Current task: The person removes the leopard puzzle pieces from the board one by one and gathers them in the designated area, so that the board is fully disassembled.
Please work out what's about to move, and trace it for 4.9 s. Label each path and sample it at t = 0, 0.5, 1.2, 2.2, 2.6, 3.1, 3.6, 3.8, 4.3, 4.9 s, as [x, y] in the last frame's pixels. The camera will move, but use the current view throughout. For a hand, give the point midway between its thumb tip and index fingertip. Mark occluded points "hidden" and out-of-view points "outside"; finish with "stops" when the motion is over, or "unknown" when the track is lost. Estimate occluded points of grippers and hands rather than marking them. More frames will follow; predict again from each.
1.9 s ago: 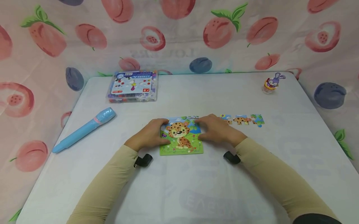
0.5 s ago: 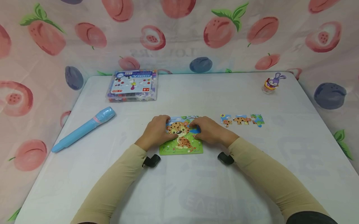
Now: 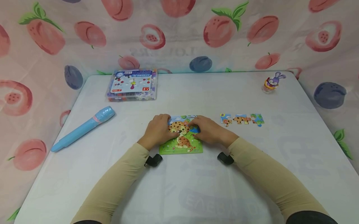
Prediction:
puzzle piece with blue pond and leopard cheek: [194, 131] [194, 131] [194, 131] [192, 132] [193, 133] [197, 131] [223, 127] [234, 128] [253, 133] [262, 135]
right hand: [192, 131] [194, 131] [194, 131] [194, 133] [194, 133] [202, 130] [227, 128] [237, 127] [256, 132] [266, 136]

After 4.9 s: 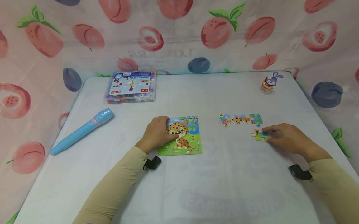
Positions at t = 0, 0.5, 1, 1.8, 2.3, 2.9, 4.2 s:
right hand: [265, 135] [266, 134] [266, 129] [216, 125] [187, 132] [182, 135] [183, 131]

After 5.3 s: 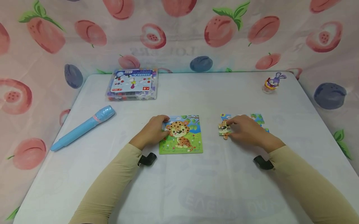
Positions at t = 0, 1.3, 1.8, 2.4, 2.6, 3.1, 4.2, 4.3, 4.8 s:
puzzle piece with leopard nose and mouth: [225, 130] [248, 132] stops
right hand: [229, 129] [251, 134] [252, 134] [247, 128] [241, 128] [219, 127] [178, 134] stops

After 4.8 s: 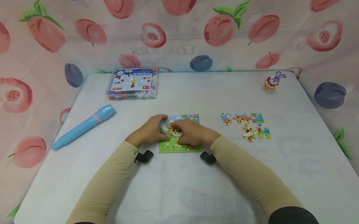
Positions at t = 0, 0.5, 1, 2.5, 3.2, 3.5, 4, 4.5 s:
puzzle piece with leopard eye and purple flower: [168, 131] [167, 131] [168, 131] [172, 129] [205, 127] [214, 128] [225, 132] [228, 134]
right hand: [176, 134] [173, 132] [174, 130] [177, 127] [208, 125] [217, 127] [228, 130] [231, 133]

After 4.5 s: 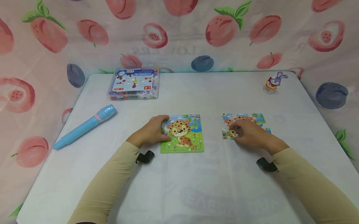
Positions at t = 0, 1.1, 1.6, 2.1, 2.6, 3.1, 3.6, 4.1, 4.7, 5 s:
green corner puzzle piece with leopard tail: [196, 145] [196, 145] [196, 145] [196, 145] [196, 145] [195, 145] [195, 144] [195, 142] [215, 134] [228, 133]
right hand: [233, 133] [220, 128] [207, 132] [198, 138] [196, 139] [196, 140] [195, 139] [196, 137] [217, 133] [230, 132]

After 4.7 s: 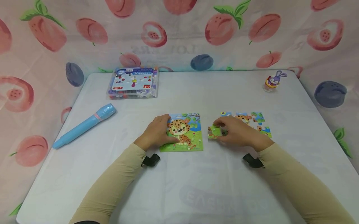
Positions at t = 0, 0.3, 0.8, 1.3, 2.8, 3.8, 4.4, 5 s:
green corner puzzle piece with leopard tail: [215, 133] [227, 132] [248, 136] [261, 140] [268, 147] stops
right hand: [216, 132] [229, 131] [249, 135] [262, 139] [253, 139] [201, 134] [187, 140] [184, 142]

